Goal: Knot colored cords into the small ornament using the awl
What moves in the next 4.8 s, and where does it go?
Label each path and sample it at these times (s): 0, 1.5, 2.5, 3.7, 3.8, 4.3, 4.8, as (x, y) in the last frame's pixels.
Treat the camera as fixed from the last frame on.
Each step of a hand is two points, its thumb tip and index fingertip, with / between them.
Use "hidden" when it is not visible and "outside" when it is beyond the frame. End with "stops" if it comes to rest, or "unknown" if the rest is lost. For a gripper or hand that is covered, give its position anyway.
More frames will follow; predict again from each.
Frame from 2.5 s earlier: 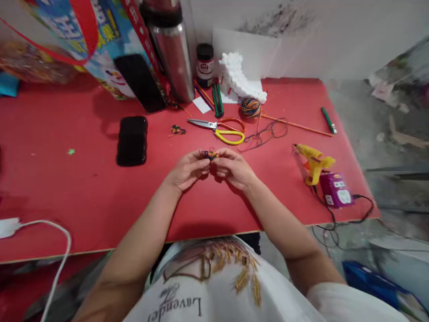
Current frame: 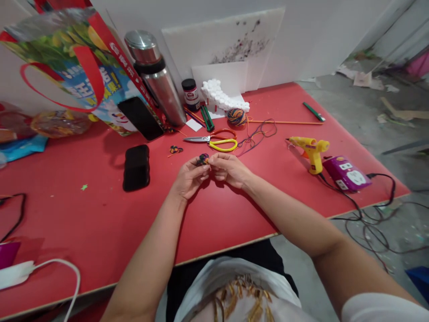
small multicolored knotted cord ornament: (203, 159) (206, 160) (206, 163) (208, 162) (209, 162) (208, 165) (211, 165)
left hand: (212, 168)/(207, 163) (209, 168)/(205, 164) (206, 167)/(204, 168) (208, 169)/(203, 164) (206, 167)/(203, 165) (206, 168)/(202, 163) (205, 164)/(199, 165)
right hand: (208, 160)/(214, 163) (208, 166)/(215, 165) (208, 165)/(219, 167) (208, 168)/(217, 165) (208, 169)/(217, 166) (211, 165)/(217, 162) (213, 165)/(218, 161)

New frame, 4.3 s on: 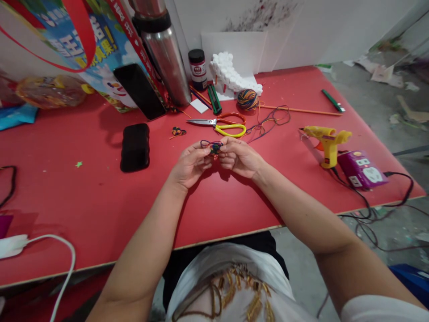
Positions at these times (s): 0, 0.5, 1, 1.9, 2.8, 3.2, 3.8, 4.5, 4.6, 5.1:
small multicolored knotted cord ornament: (215, 148) (218, 149) (229, 144) (231, 138) (222, 153) (225, 151) (218, 144) (211, 147) (207, 144) (202, 139)
left hand: (213, 152)/(207, 146) (213, 147)/(204, 148) (210, 141)/(210, 137) (214, 144)/(211, 151) (222, 150)/(216, 154) (224, 154)/(215, 155) (222, 152)/(214, 152) (211, 143)/(200, 149) (207, 141)/(197, 147) (204, 140)/(197, 138)
right hand: (219, 149)/(224, 147) (220, 149)/(226, 146) (227, 140)/(233, 138) (230, 131)/(228, 128) (220, 147)/(220, 143) (222, 140)/(220, 139) (219, 147)/(222, 143) (213, 151)/(220, 155) (215, 147)/(222, 152) (229, 130)/(234, 135)

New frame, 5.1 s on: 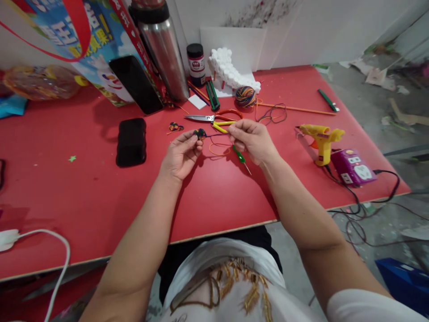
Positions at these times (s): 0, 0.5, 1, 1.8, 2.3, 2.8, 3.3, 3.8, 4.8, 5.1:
small multicolored knotted cord ornament: (200, 134) (210, 140) (211, 143) (187, 138) (198, 143) (207, 142) (200, 135) (204, 138) (210, 144) (211, 142)
left hand: (202, 136)/(195, 133) (209, 142)/(204, 140) (212, 145)/(206, 142) (188, 131)/(187, 139) (198, 139)/(196, 138) (210, 145)/(205, 141) (203, 134)/(196, 137) (206, 140)/(200, 139) (209, 139)/(206, 151) (208, 139)/(204, 149)
right hand: (227, 125)/(232, 131) (212, 144)/(210, 127) (214, 146)/(216, 145) (224, 129)/(228, 130) (210, 149)/(208, 142) (211, 142)/(217, 143) (214, 143)/(219, 149) (220, 133)/(220, 120) (213, 143)/(218, 146) (221, 135)/(219, 135)

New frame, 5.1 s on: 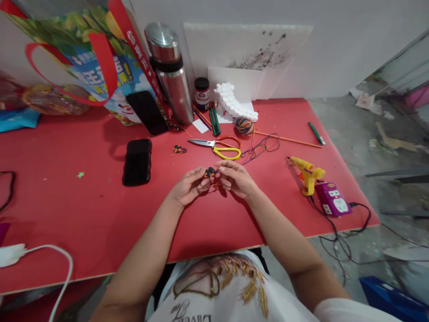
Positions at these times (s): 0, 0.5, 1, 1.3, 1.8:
small multicolored knotted cord ornament: (210, 173) (202, 166) (203, 170) (204, 168) (205, 162)
green-handled awl: (235, 180) (235, 180) (241, 182) (245, 187) (241, 174)
left hand: (208, 171)/(204, 178) (201, 165)/(193, 174) (200, 166)/(198, 169) stops
right hand: (219, 169)/(218, 166) (241, 153)/(244, 164) (244, 185)/(245, 186) (249, 191)/(249, 185) (237, 178)/(240, 180)

